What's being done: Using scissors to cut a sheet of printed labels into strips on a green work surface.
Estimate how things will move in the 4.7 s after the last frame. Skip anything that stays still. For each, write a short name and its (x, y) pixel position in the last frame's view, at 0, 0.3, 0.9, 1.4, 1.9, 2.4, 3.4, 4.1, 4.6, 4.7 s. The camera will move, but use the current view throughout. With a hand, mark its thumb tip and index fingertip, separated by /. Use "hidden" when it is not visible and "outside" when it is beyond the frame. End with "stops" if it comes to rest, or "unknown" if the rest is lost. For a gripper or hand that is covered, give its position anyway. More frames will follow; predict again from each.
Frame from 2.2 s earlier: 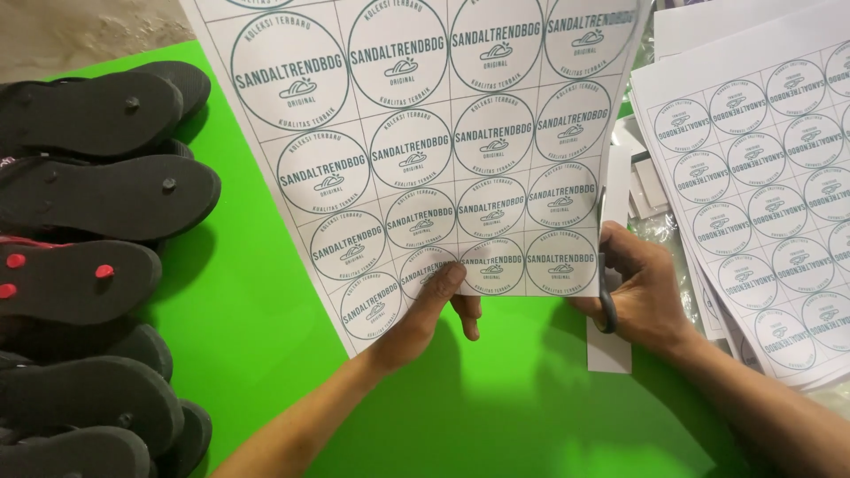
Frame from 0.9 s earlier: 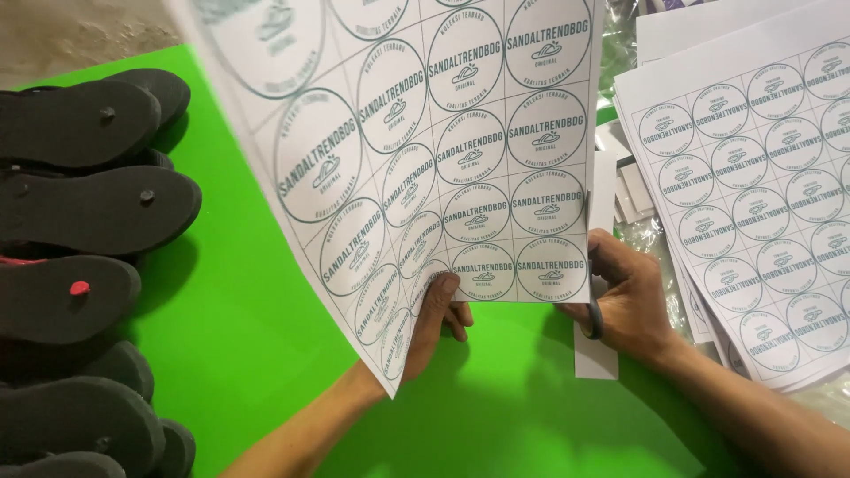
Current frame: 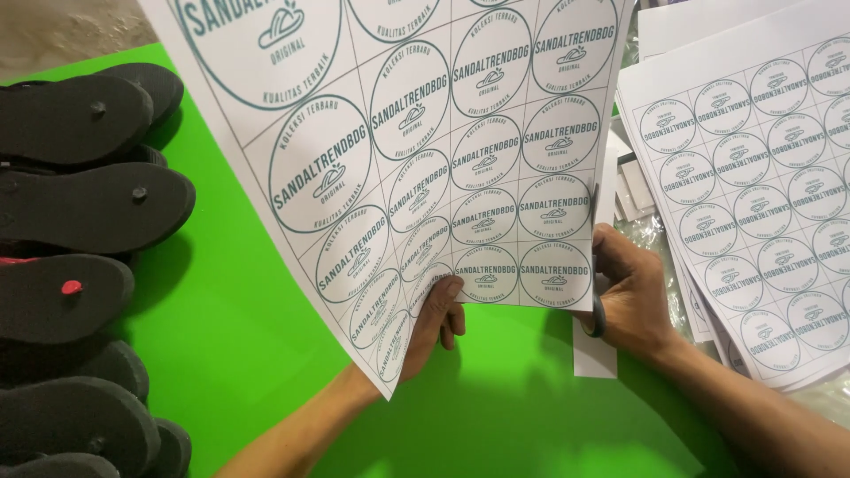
printed label sheet: (432, 159) (432, 158) (450, 161) (449, 162) (466, 167) (464, 166) (484, 164) (487, 159) stops
scissors: (595, 268) (593, 266) (599, 259) (599, 260) (606, 264) (608, 260) (611, 256) (614, 250) stops
left hand: (458, 277)/(463, 319) (458, 278)/(463, 317) (461, 278)/(462, 319) (460, 279)/(462, 323) (466, 280)/(462, 324) (460, 281)/(459, 321) (469, 283)/(466, 326) (466, 289)/(469, 317) stops
right hand: (549, 291)/(555, 252) (551, 288)/(556, 252) (552, 283)/(561, 247) (553, 280)/(563, 247) (559, 278)/(568, 239) (559, 280)/(568, 242) (562, 268)/(572, 235) (561, 267)/(580, 242) (563, 265)/(582, 233) (562, 265)/(581, 233)

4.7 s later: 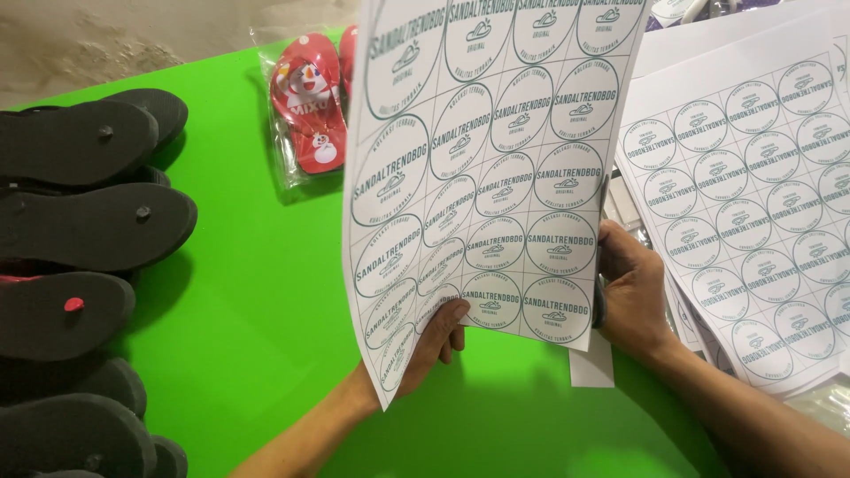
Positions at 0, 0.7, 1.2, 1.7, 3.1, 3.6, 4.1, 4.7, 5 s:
printed label sheet: (478, 179) (464, 185) (466, 187) (470, 189) (481, 192) (483, 192) (486, 192) (496, 197) (493, 196)
scissors: (600, 262) (606, 256) (607, 255) (609, 253) (613, 246) (616, 246) (617, 243) stops
right hand: (550, 279)/(567, 249) (552, 275)/(565, 240) (555, 274)/(568, 238) (552, 276)/(569, 235) (560, 270)/(576, 230) (558, 271)/(579, 230) (561, 264)/(581, 234) (566, 260)/(585, 219) (566, 257)/(587, 233)

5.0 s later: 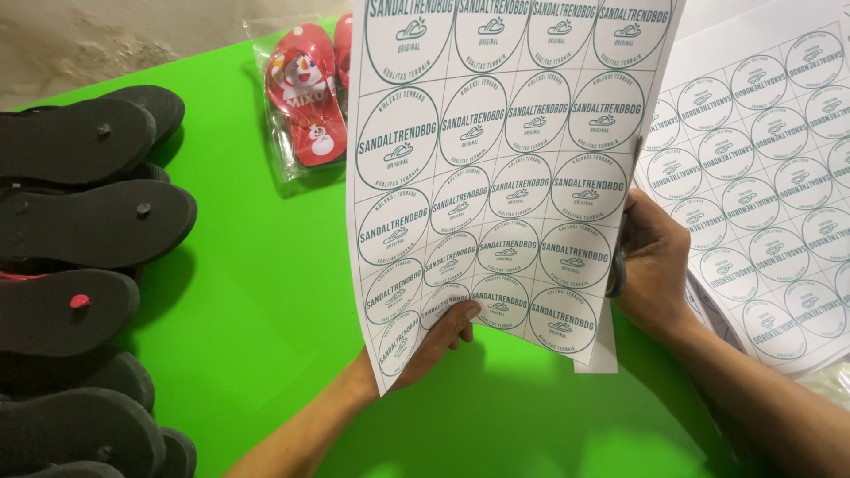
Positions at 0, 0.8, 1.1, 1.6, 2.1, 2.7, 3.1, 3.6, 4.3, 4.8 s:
printed label sheet: (491, 183) (502, 187) (501, 187) (508, 190) (507, 189) (489, 193) (488, 194) (479, 202) (488, 206) (481, 205)
left hand: (473, 303)/(463, 338) (474, 306)/(466, 337) (475, 306)/(466, 337) (474, 306)/(469, 333) (472, 306)/(468, 331) (321, 267)/(394, 219) (392, 247)/(413, 261) (372, 253)/(384, 283) (381, 253)/(391, 287) (378, 249)/(390, 284)
right hand: (567, 243)/(589, 218) (577, 235)/(592, 212) (577, 234)/(593, 212) (584, 226)/(597, 206) (585, 228)/(603, 206) (573, 236)/(595, 217) (567, 239)/(584, 214) (569, 240)/(581, 212) (575, 235)/(585, 210) (578, 236)/(587, 215)

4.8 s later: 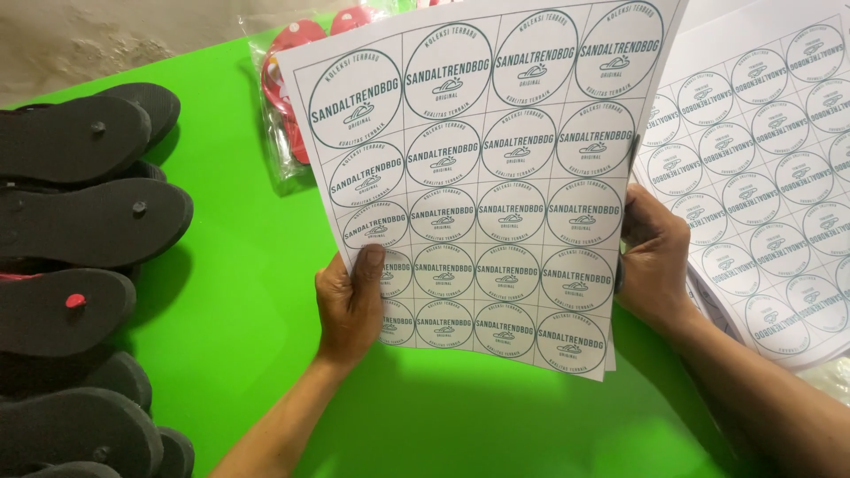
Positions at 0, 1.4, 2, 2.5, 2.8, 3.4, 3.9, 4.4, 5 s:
printed label sheet: (478, 202) (482, 225) (468, 241) (468, 247) (469, 249) (474, 251) (474, 250) (478, 260) (476, 260)
scissors: (626, 215) (616, 223) (604, 221) (605, 221) (607, 222) (610, 221) (612, 221) stops
left hand: (374, 247)/(386, 283) (372, 254)/(384, 214) (355, 245)/(375, 260) (356, 253)/(374, 258) (357, 249)/(375, 258) (365, 248)/(381, 263) (365, 245)/(379, 267) (371, 250)/(382, 271) (372, 248)/(385, 269)
right hand: (576, 233)/(585, 212) (563, 244)/(576, 217) (553, 254)/(565, 218) (558, 258)/(568, 222) (561, 259)/(569, 224) (558, 257)/(569, 217) (561, 256)/(569, 220) (564, 251)/(573, 212) (568, 251)/(578, 215)

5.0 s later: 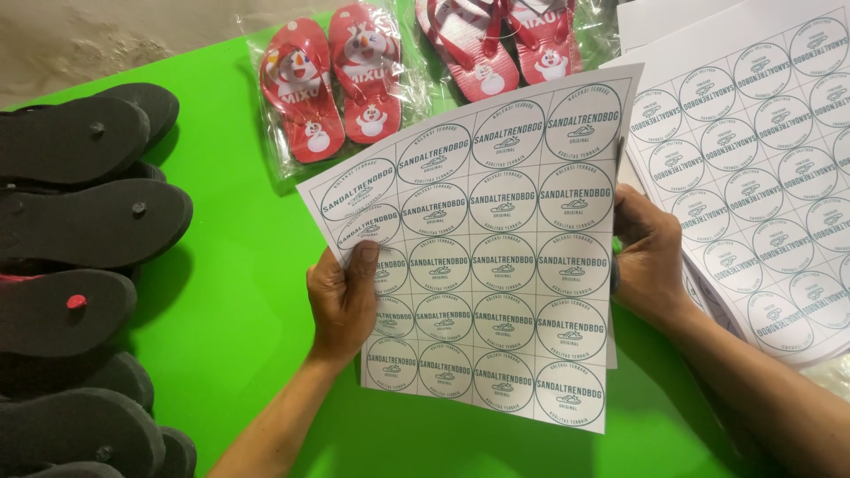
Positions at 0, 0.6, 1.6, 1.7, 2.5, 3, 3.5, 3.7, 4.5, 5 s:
printed label sheet: (474, 259) (480, 266) (483, 272) (483, 272) (486, 279) (490, 286) (490, 285) (490, 283) (488, 287) (488, 290)
scissors: (615, 215) (623, 214) (626, 212) (626, 213) (631, 210) (637, 207) (637, 207) (636, 207) (641, 205) (644, 203)
left hand: (369, 248)/(383, 269) (372, 246)/(385, 275) (374, 244)/(384, 274) (374, 246)/(383, 275) (380, 248)/(387, 277) (378, 251)/(391, 274) (380, 250)/(389, 274) (378, 251)/(389, 274) (380, 255)/(394, 262) (381, 254)/(394, 254)
right hand: (566, 250)/(576, 213) (570, 244)/(584, 213) (574, 239)/(587, 213) (573, 240)/(586, 212) (577, 232)/(588, 200) (581, 229)/(594, 198) (580, 226)/(594, 197) (581, 223)/(595, 194) (583, 225)/(602, 192) (585, 221)/(607, 194)

